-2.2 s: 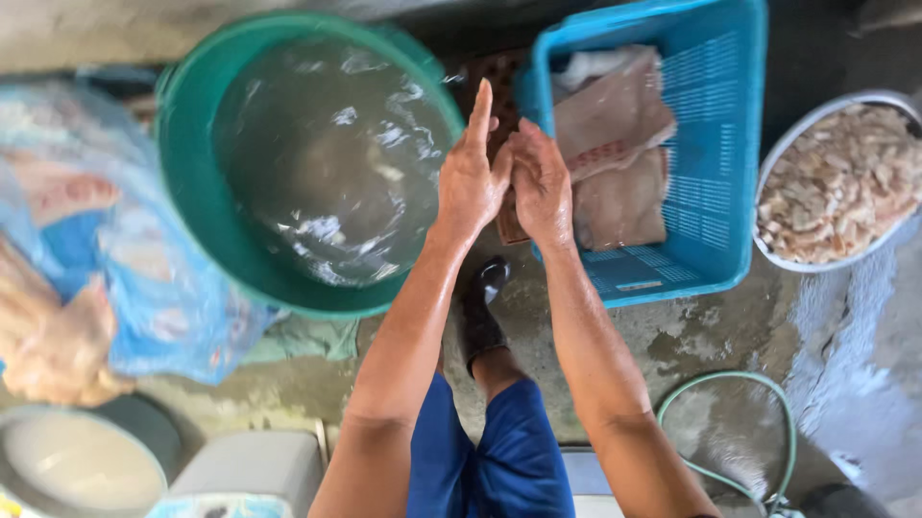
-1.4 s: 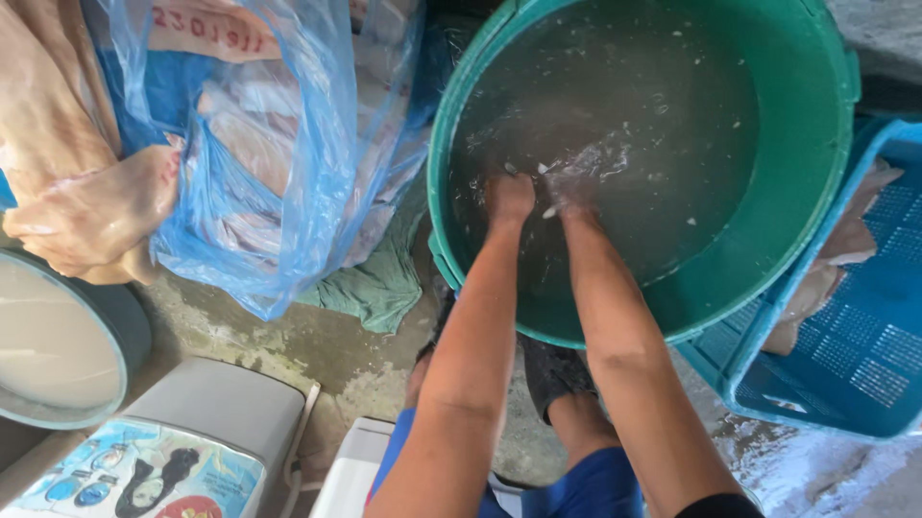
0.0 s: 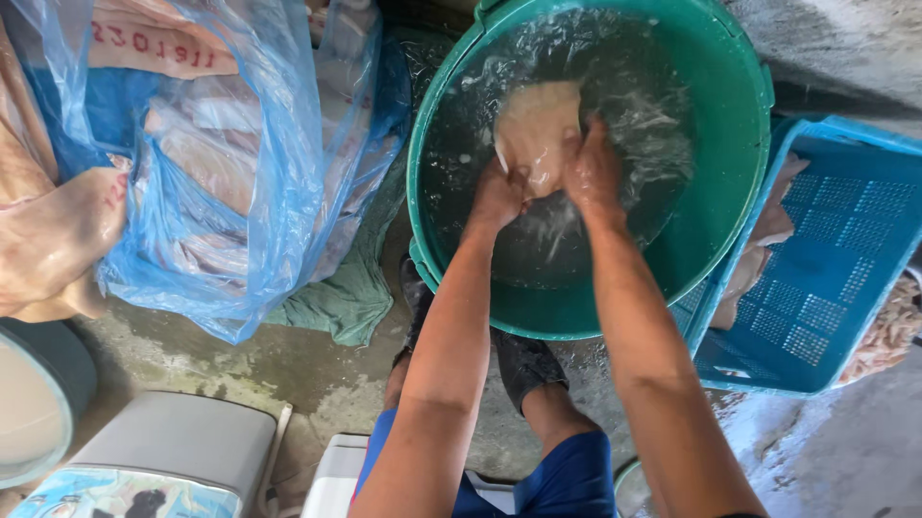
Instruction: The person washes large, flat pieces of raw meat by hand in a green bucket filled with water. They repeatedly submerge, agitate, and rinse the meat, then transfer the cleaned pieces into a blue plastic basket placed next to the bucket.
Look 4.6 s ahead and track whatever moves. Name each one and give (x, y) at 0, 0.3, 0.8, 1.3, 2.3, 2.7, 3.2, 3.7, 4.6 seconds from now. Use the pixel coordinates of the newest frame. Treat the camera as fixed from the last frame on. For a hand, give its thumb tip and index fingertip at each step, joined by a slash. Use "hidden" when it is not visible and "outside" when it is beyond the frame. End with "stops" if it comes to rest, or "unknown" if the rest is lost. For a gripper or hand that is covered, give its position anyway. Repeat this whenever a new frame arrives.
small piece of pork skin: (537, 134) (523, 135) (583, 164) (777, 239) (704, 340) (788, 333) hidden hidden hidden
left hand: (526, 167)/(520, 158) (537, 194)/(535, 195) (532, 164)/(531, 181) (711, 258)/(720, 238) (672, 355)/(675, 339) (761, 348)/(790, 325) (529, 178)/(509, 143) (523, 200)/(515, 191) (552, 180)/(545, 155)
right hand: (568, 126)/(593, 107) (523, 170)/(531, 140) (619, 153)/(643, 165) (776, 284)/(782, 269) (708, 371)/(726, 366) (766, 350)/(774, 339) (551, 181)/(586, 142) (545, 168)/(569, 144) (664, 172)/(641, 167)

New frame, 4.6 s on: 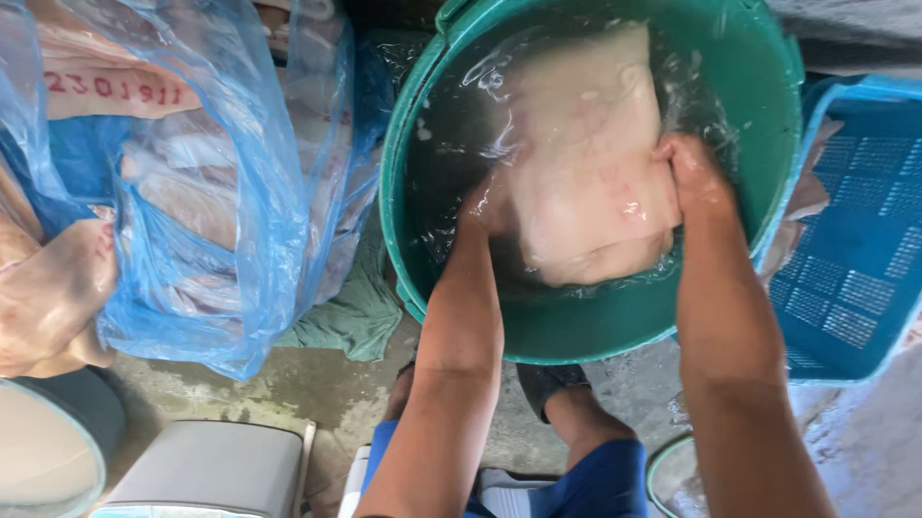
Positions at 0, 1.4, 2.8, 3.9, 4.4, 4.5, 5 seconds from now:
large pork skin sheet with a red line: (588, 155) (515, 173) (647, 166) (547, 202) (559, 192) (556, 193) (561, 180)
left hand: (542, 168)/(534, 141) (482, 181)/(460, 145) (529, 198)/(548, 185) (531, 239)/(525, 185) (521, 208)/(529, 193) (509, 196)/(514, 187) (530, 184)/(524, 191)
right hand: (660, 150)/(636, 145) (550, 198)/(592, 161) (746, 205)/(754, 187) (619, 165)/(577, 165) (563, 179)/(565, 152) (590, 161)/(609, 124) (574, 147)/(611, 116)

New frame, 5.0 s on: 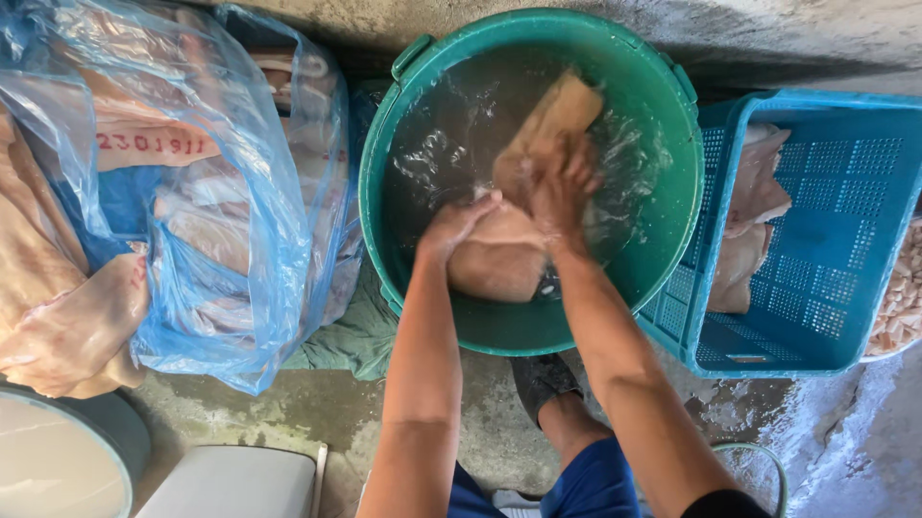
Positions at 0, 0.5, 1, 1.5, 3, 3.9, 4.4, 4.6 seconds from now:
large pork skin sheet with a red line: (526, 194) (525, 203) (512, 192) (471, 199) (497, 147) (575, 230) (495, 205) (474, 215)
left hand: (496, 199)/(496, 207) (453, 170)/(457, 172) (491, 186)/(476, 167) (436, 162)/(426, 149) (490, 200)/(486, 189) (545, 266)/(541, 229) (459, 198)/(482, 192) (444, 202)/(443, 217)
right hand: (534, 165)/(562, 136) (458, 219)/(453, 182) (557, 229)/(566, 217) (503, 251)/(499, 245) (527, 121)/(545, 105) (620, 286)/(638, 166) (541, 199)/(527, 152) (496, 219)/(501, 205)

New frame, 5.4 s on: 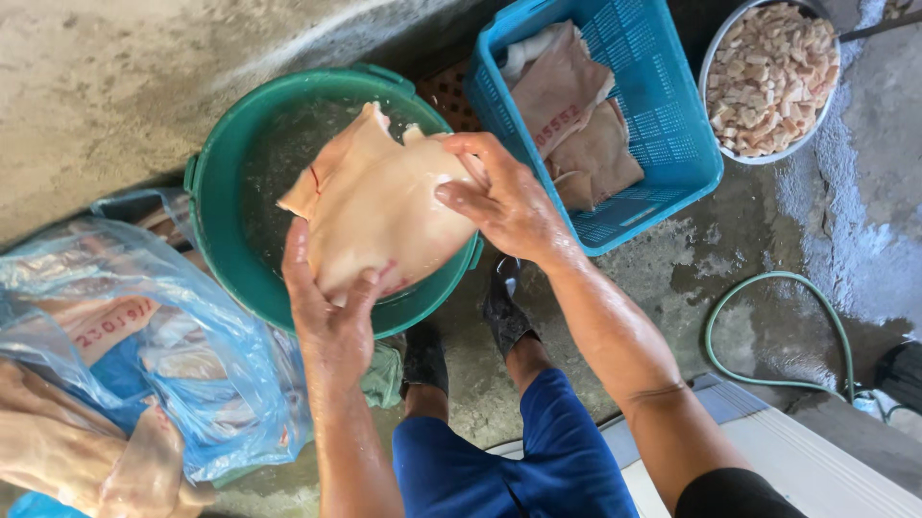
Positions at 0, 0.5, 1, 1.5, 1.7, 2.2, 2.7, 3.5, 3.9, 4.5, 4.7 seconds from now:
large pork skin sheet with a red line: (386, 204) (619, 214) (668, 182) (615, 36) (584, 95) (576, 107) (575, 65) stops
pork skin sheet with a short red stamp: hidden hidden hidden hidden hidden hidden hidden hidden (358, 196) (383, 166) (383, 173)
left hand: (373, 272)/(302, 223) (611, 295)/(575, 208) (670, 198)/(637, 168) (643, 124)/(621, 85) (609, 175)/(604, 142) (619, 168)/(617, 127) (566, 130)/(577, 85) (369, 225)/(371, 234) (342, 211)/(345, 211) (366, 188)/(360, 187) (341, 188)/(356, 202)
right hand: (442, 190)/(447, 146) (729, 187)/(739, 151) (732, 133)/(732, 127) (728, 55)/(730, 45) (655, 142)/(657, 121) (627, 150)/(632, 138) (578, 117)/(576, 110) (394, 229)/(393, 201) (379, 198)/(369, 180) (420, 139)/(404, 146) (412, 159)/(402, 158)

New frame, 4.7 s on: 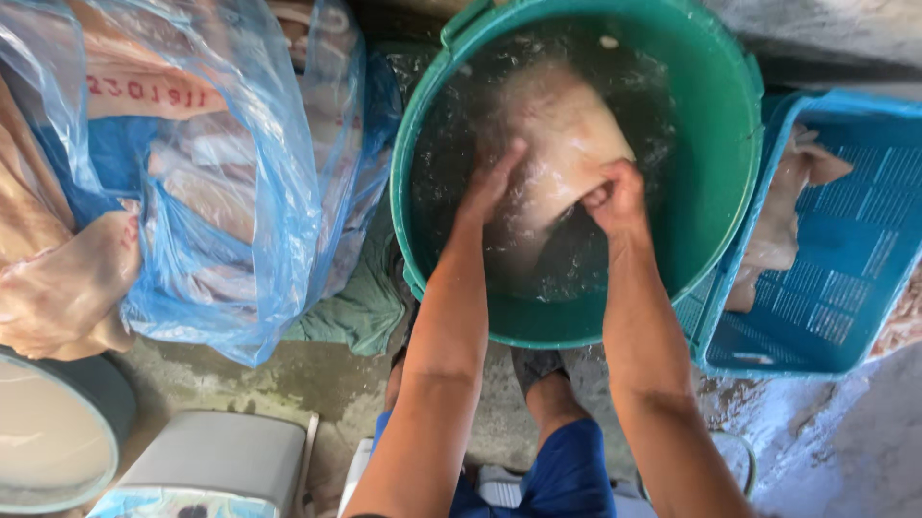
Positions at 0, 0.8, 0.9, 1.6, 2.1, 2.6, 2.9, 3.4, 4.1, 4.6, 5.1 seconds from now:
pork skin sheet with a short red stamp: (555, 151) (522, 161) (521, 170) (545, 182) (551, 149) (523, 168) (544, 159) (527, 190) (595, 186) (576, 232) (759, 324)
left hand: (509, 133)/(489, 146) (537, 162)/(510, 140) (520, 162)/(508, 145) (502, 179)/(501, 172) (461, 164)/(504, 156) (447, 154)/(489, 145) (513, 156)/(499, 148) (485, 163)/(471, 150) (518, 209)/(509, 185) (528, 261)/(513, 186) (696, 364)/(720, 331)
right hand: (601, 166)/(586, 154) (521, 189)/(520, 165) (533, 189)/(539, 161) (517, 125)/(520, 98) (476, 170)/(506, 138) (552, 221)/(552, 214) (591, 175)/(641, 135) (556, 188)/(576, 171) (665, 251)/(665, 205) (622, 280)/(631, 216) (788, 360)/(842, 318)

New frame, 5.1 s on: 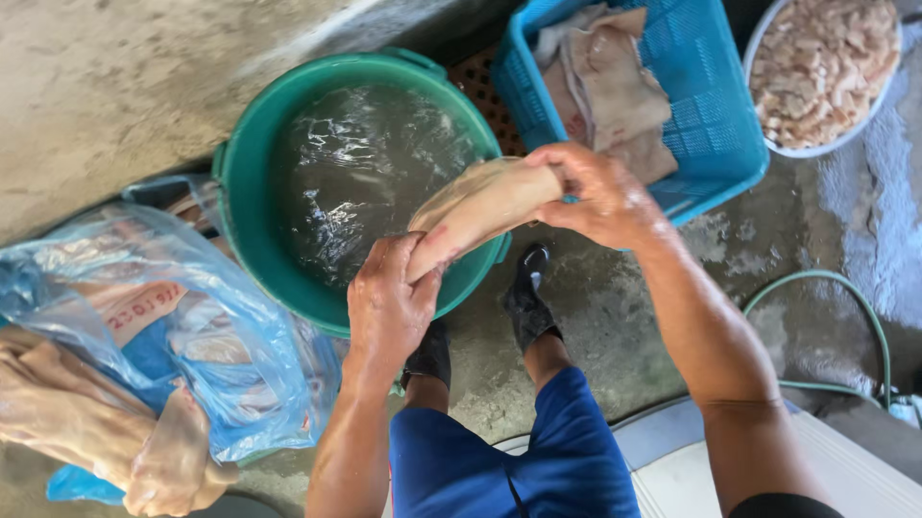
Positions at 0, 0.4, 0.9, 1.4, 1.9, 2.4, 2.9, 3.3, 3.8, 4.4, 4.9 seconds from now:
pork skin sheet with a short red stamp: (483, 206) (699, 124) (723, 165) (599, 137) (603, 96) stops
pork skin sheet with a long red number stamp: hidden hidden hidden hidden hidden hidden (454, 193) (425, 190) (438, 186) (416, 167) (383, 170)
left hand: (435, 264)/(421, 235) (636, 220)/(647, 173) (666, 190)/(662, 162) (597, 176)/(603, 147) (602, 141)/(623, 97) (383, 192)/(349, 181) (407, 195)/(409, 201) (398, 197)/(410, 202) (391, 194)/(399, 204) (408, 194)/(412, 195) (383, 191)/(393, 189)
right hand: (540, 211)/(533, 161) (801, 185)/(850, 107) (774, 175)/(786, 133) (599, 181)/(618, 147) (615, 138)/(640, 99) (411, 170)/(415, 121) (447, 168)/(458, 144) (414, 161)/(418, 158) (442, 183)/(439, 179) (395, 164)/(392, 128) (384, 173)/(381, 152)

